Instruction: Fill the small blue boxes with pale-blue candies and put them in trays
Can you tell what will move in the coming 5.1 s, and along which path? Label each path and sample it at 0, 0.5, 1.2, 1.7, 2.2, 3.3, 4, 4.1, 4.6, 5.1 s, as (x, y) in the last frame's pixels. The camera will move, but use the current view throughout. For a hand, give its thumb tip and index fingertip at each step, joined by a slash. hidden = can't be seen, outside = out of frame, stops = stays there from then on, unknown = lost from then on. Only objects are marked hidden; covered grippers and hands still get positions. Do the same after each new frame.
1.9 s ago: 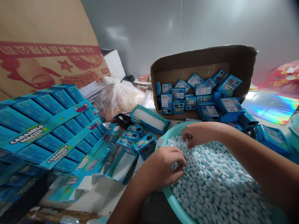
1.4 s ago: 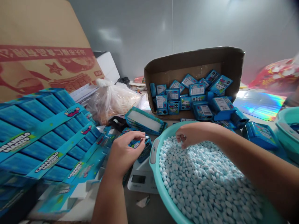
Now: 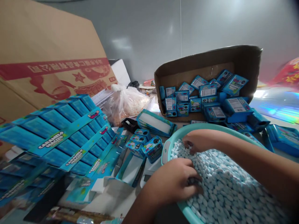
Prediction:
left hand: (202, 193)/(204, 187) (198, 186)/(198, 185) (171, 148)/(177, 144) (158, 139)/(161, 138) (182, 158)/(187, 154) (207, 196)/(202, 193) (156, 140)/(158, 138) (156, 139)/(157, 140) (121, 135)/(115, 127) (137, 135)/(142, 132)
right hand: (194, 155)/(187, 149) (196, 152)/(190, 150) (195, 150)/(189, 147) (194, 150)/(190, 146) (192, 153)/(183, 142) (195, 146)/(195, 148) (195, 148)/(193, 147) (195, 148)/(192, 148) (196, 151)/(188, 147) (193, 152)/(187, 146)

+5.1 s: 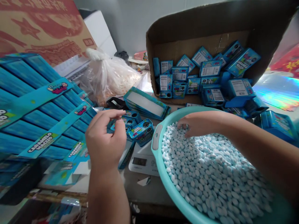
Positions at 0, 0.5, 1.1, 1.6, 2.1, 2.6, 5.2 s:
left hand: (120, 118)/(126, 113) (152, 133)/(160, 130) (186, 170)/(184, 174) (161, 133)/(165, 131) (142, 119)/(143, 118) (155, 128)/(155, 122) (189, 146)/(185, 141)
right hand: (185, 137)/(179, 130) (186, 142)/(178, 132) (190, 142)/(183, 135) (189, 144)/(184, 136) (189, 144)/(183, 136) (187, 142)/(182, 135) unknown

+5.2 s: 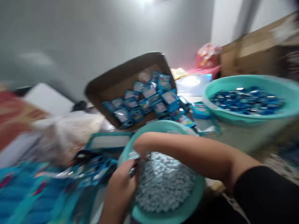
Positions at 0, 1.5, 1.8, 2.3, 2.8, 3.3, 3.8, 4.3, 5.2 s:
small blue candy box: (102, 173) (102, 173) (102, 173) (97, 174) (76, 205) (77, 209) (71, 196) stops
left hand: (138, 165)/(139, 161) (89, 165)/(91, 159) (46, 191)/(54, 180) (100, 174)/(98, 162) (70, 199)/(63, 207) (71, 216)/(84, 196) (86, 186)/(84, 173) (126, 122)/(126, 119) (129, 124)/(125, 120)

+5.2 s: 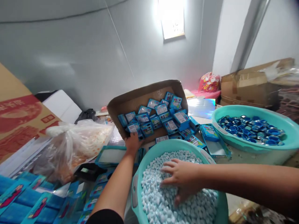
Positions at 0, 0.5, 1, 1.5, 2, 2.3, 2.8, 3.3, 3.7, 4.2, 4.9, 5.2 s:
small blue candy box: (137, 137) (134, 131) (151, 155) (145, 159) (154, 163) (156, 165) (159, 168) stops
handful of pale-blue candies: hidden hidden hidden (164, 168) (165, 155) (161, 150) (161, 154) (162, 156) (162, 158) (165, 158) (161, 159) (156, 166)
left hand: (141, 139)/(137, 134) (136, 131)/(130, 128) (152, 155)/(145, 150) (151, 162)/(143, 151) (159, 170)/(156, 156) (159, 175)/(158, 160) (161, 177)/(162, 159) stops
right hand: (176, 208)/(160, 187) (164, 167)/(163, 164) (158, 169)/(161, 177) (160, 181)/(163, 176) (153, 160)/(158, 158) (152, 143)/(157, 142) (157, 142)/(161, 142) (161, 145)/(164, 146) (162, 149)/(165, 150) (163, 142)/(167, 152) (162, 146)/(158, 156) (162, 151)/(153, 162)

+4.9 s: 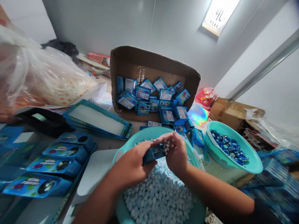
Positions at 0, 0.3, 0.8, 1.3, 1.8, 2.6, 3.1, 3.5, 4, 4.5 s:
small blue candy box: (155, 153) (154, 153) (153, 152) (147, 149) (145, 148) (144, 151) (84, 155) (102, 167) stops
handful of pale-blue candies: (167, 146) (160, 150) (159, 147) (157, 146) (156, 145) hidden hidden hidden hidden hidden
left hand: (154, 162)/(160, 144) (155, 161)/(160, 146) (153, 159)/(156, 149) (148, 156)/(151, 144) (152, 152)/(150, 142) (153, 153)/(153, 145) (96, 155)/(69, 174) (103, 156)/(91, 163) (66, 160)/(67, 148) (102, 170)/(94, 146)
right hand: (174, 132)/(165, 141) (172, 138)/(156, 145) (173, 138)/(152, 141) (156, 143)/(152, 133) (160, 136)/(154, 130) (156, 147)/(150, 136) (146, 163)/(142, 151) (144, 175)/(143, 158) (151, 158)/(147, 160) (146, 158)/(147, 159)

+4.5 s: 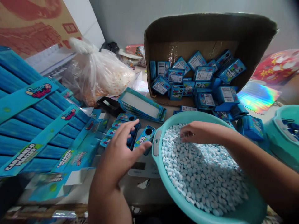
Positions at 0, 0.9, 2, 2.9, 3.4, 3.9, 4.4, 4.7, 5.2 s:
small blue candy box: (145, 138) (179, 123) (189, 134) (187, 133) (187, 133) (187, 132) (185, 131) (186, 129) (183, 129)
handful of pale-blue candies: hidden (188, 146) (212, 115) (209, 120) (207, 120) (206, 123) (207, 123) (203, 120) (204, 124)
left hand: (147, 141)/(140, 122) (187, 127)/(177, 116) (191, 139)/(192, 126) (191, 137)/(188, 124) (190, 139)/(188, 124) (191, 136)/(192, 134) (191, 137)/(194, 135) (190, 136)/(190, 126) (188, 135)/(184, 122)
right hand: (182, 139)/(182, 140) (185, 160)/(178, 143) (206, 108)/(209, 110) (207, 109)/(210, 112) (210, 107)/(210, 113) (226, 101)/(214, 114) (220, 97)/(206, 115) (216, 101)/(200, 119) (209, 106)/(198, 121)

